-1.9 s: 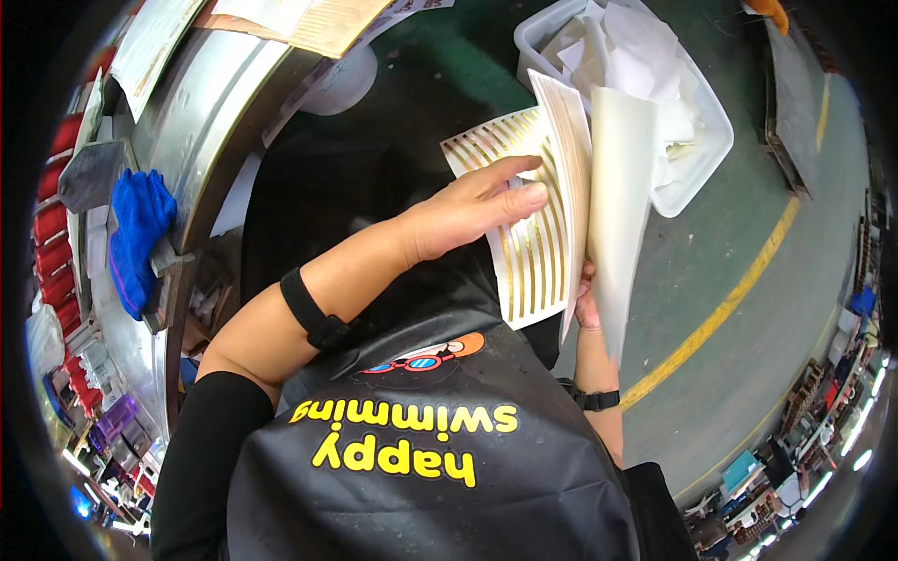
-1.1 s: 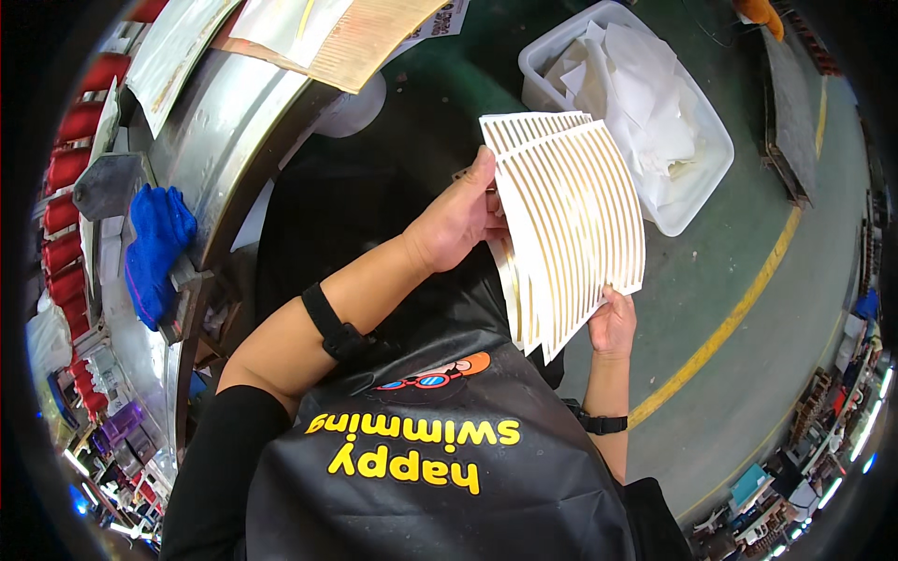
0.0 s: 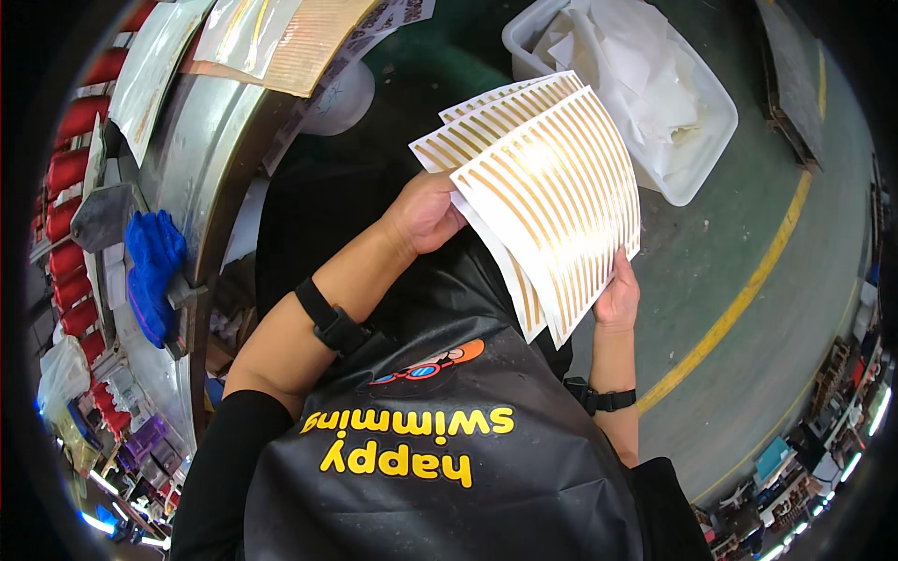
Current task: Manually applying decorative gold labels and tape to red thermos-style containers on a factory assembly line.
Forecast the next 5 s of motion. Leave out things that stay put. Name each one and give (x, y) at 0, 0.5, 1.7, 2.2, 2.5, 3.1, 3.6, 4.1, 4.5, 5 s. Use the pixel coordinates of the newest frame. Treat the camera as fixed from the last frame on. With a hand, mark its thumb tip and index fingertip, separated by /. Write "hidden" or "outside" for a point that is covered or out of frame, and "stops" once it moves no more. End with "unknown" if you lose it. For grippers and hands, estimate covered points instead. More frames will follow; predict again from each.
stack of gold-striped decal sheets: (544, 203) (541, 201) (537, 201) (536, 200) (542, 198) (551, 207) (546, 231) (566, 253) (563, 232) (562, 215)
gold-striped decal sheet: hidden hidden hidden hidden hidden (593, 199) (632, 207) (619, 126) (448, 34) (595, 44)
left hand: (476, 160)/(495, 154) (464, 157)/(509, 151) (489, 175)/(504, 170) (494, 174)/(509, 169) (504, 182)/(518, 171) (499, 183)/(515, 168) stops
right hand: (620, 249)/(608, 230) (613, 245)/(603, 229) (593, 238)/(572, 227) (588, 239)/(563, 224) (584, 222)/(555, 207) (667, 238)/(655, 226) (698, 238)/(702, 229) (690, 21)/outside outside (699, 70)/(681, 54)

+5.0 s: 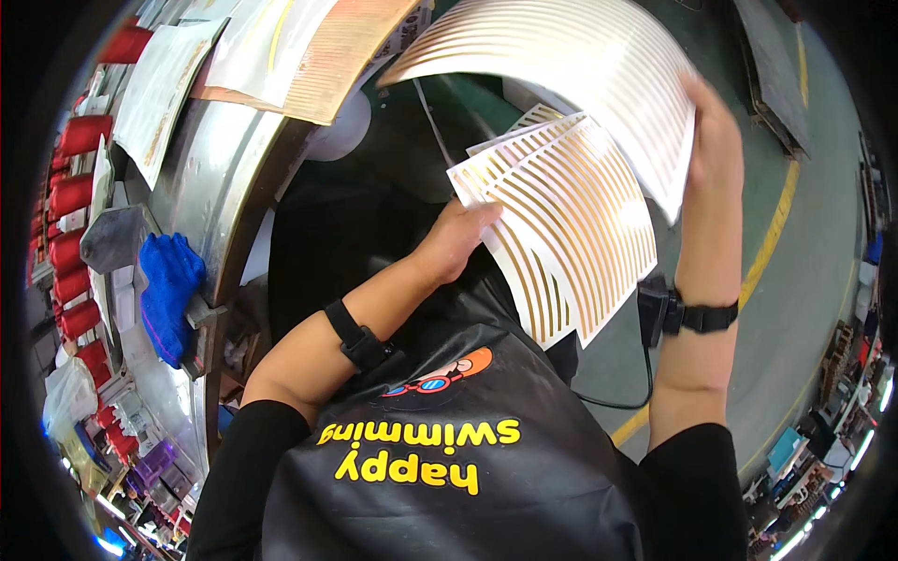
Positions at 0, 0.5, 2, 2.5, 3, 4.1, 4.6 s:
stack of gold-striped decal sheets: (561, 227) (528, 275) (555, 213) (546, 181) (508, 184) (549, 214) (547, 237)
gold-striped decal sheet: (582, 63) (579, 212) (587, 78) (543, 32) (444, 11) (415, 34) (415, 34)
left hand: (502, 205)/(510, 190) (489, 196)/(501, 187) (479, 221)/(479, 204) (470, 224)/(471, 212) (467, 224)/(467, 212) (478, 231)/(482, 207) (489, 243)/(494, 211)
right hand: (680, 79)/(662, 65) (658, 244)/(650, 224) (663, 99)/(655, 96) (606, 27)/(596, 33) outside (626, 198)/(617, 180) (610, 239)/(603, 222)

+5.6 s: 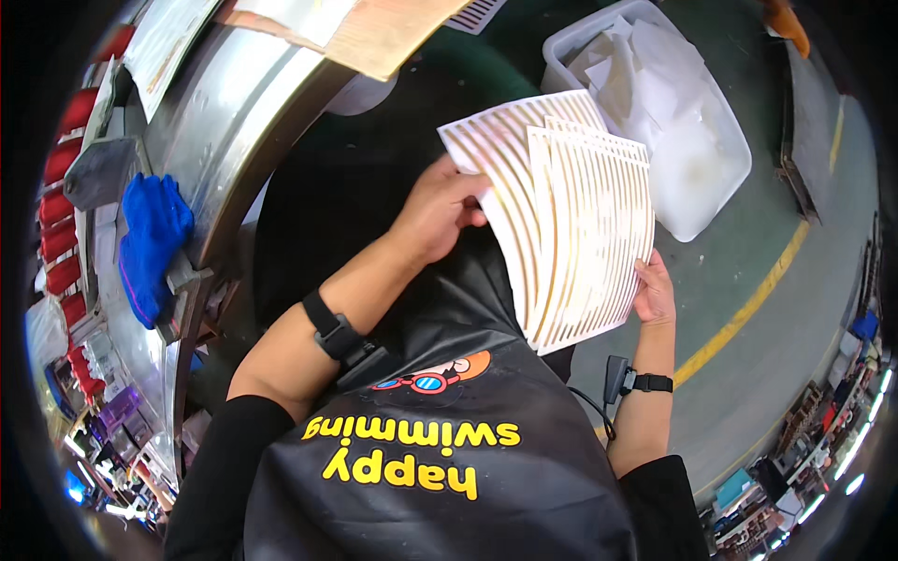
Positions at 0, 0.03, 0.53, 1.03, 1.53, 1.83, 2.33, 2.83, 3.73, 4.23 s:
stack of gold-striped decal sheets: (584, 231) (587, 230) (571, 218) (585, 217) (591, 197) (597, 193) (599, 197) (611, 175) (642, 179) (641, 125)
gold-striped decal sheet: (494, 161) (493, 161) (493, 153) (493, 144) (478, 115) (486, 110) (535, 122) (540, 151) hidden hidden
left hand: (491, 180)/(501, 166) (486, 180)/(498, 163) (515, 189)/(528, 175) (507, 174)/(526, 170) (496, 133)/(526, 143) (509, 126)/(544, 134) (546, 136)/(587, 149) (518, 117)/(543, 124) (314, 113)/(327, 99) (572, 126)/(574, 73)
right hand: (636, 261)/(635, 243) (639, 260)/(639, 243) (632, 237)/(632, 216) (642, 242)/(642, 221) (663, 234)/(674, 202) (662, 235)/(668, 206) (636, 239)/(635, 212) (640, 235)/(643, 219) (670, 234)/(673, 218) (688, 206)/(689, 180)

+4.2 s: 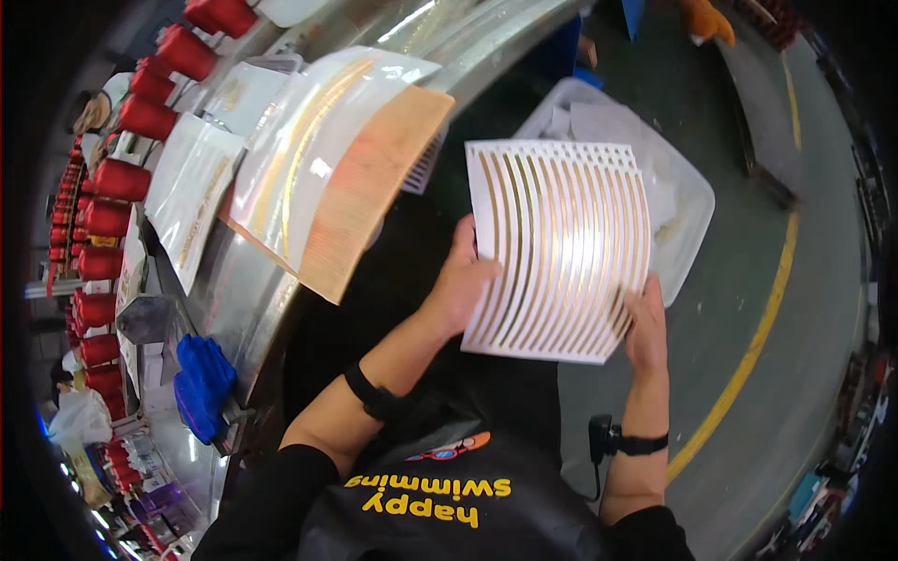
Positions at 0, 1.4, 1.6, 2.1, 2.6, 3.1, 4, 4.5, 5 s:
stack of gold-striped decal sheets: (556, 250) (382, 40) (390, 37) (385, 25) (373, 33) (373, 33) (394, 10) (409, 33) (389, 9)
left hand: (501, 270)/(497, 218) (387, 382)/(388, 358) (372, 404)/(370, 379) (348, 414)/(342, 393) (274, 456)/(281, 423) (181, 152)/(195, 140) outside (431, 39)/(436, 43) (470, 61)/(450, 64)
right hand: (627, 295)/(626, 269) (500, 0)/(502, 5) (492, 8)/(506, 12) (469, 16)/(457, 5) (494, 9)/(497, 4) (507, 12)/(509, 11) (500, 3)/(500, 2) stops

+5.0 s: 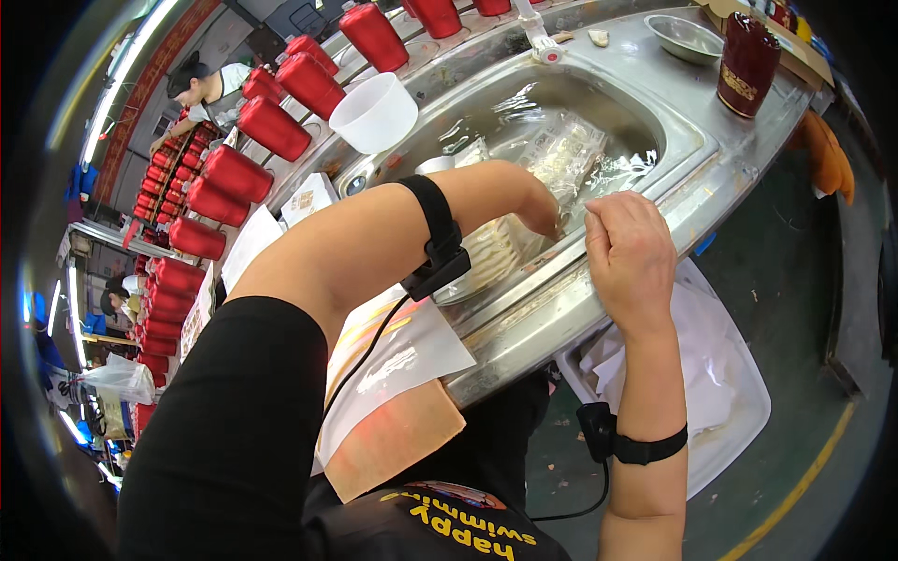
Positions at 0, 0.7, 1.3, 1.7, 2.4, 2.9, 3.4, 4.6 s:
sheet of square gold labels: (561, 157) (547, 152) (521, 143) (520, 154) (526, 141) (460, 111) (366, 120) (243, 217)
left hand: (559, 245)/(542, 228) (521, 226)/(519, 219) (505, 208)/(507, 194) (528, 164)/(534, 154) (408, 42)/(464, 44) (305, 130)/(348, 116) (262, 181)/(284, 143) (195, 234)/(200, 221)
right hand: (595, 218)/(597, 206) (592, 222)/(596, 213) (590, 222)/(596, 213) (588, 222)/(595, 210) (576, 176)/(601, 92) (403, 34)/(411, 38) (290, 67)/(307, 70) (323, 241)/(345, 214)

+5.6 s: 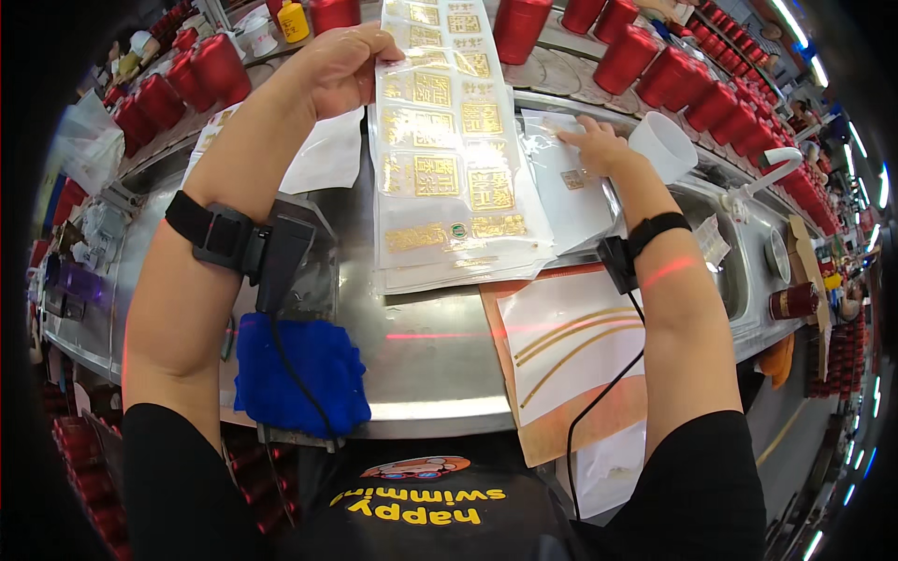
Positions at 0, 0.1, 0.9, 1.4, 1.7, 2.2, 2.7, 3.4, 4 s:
sheet of square gold labels: (442, 112) (434, 114) (443, 120) (434, 129) (433, 124) (427, 120) (415, 135) (417, 145) (494, 147)
white backing sheet with a few gold labels: (568, 182) (565, 181) (566, 183) (569, 182) (566, 178) (569, 179) (569, 196) (574, 227) (599, 205)
left hand: (396, 51)/(413, 40) (393, 47)/(412, 35) (398, 53)/(421, 38) (389, 58)/(410, 44) (390, 58)/(411, 42) (385, 61)/(411, 38) (374, 65)/(402, 39) (377, 72)/(407, 45) (462, 86)/(482, 70)
right hand: (583, 154)/(563, 138) (587, 168)/(570, 152) (582, 165)/(602, 156) (587, 165)/(603, 162) (581, 144)/(587, 130) (575, 125)/(576, 123) (596, 163)/(587, 159) (619, 253)/(597, 235) (642, 205)/(632, 202)

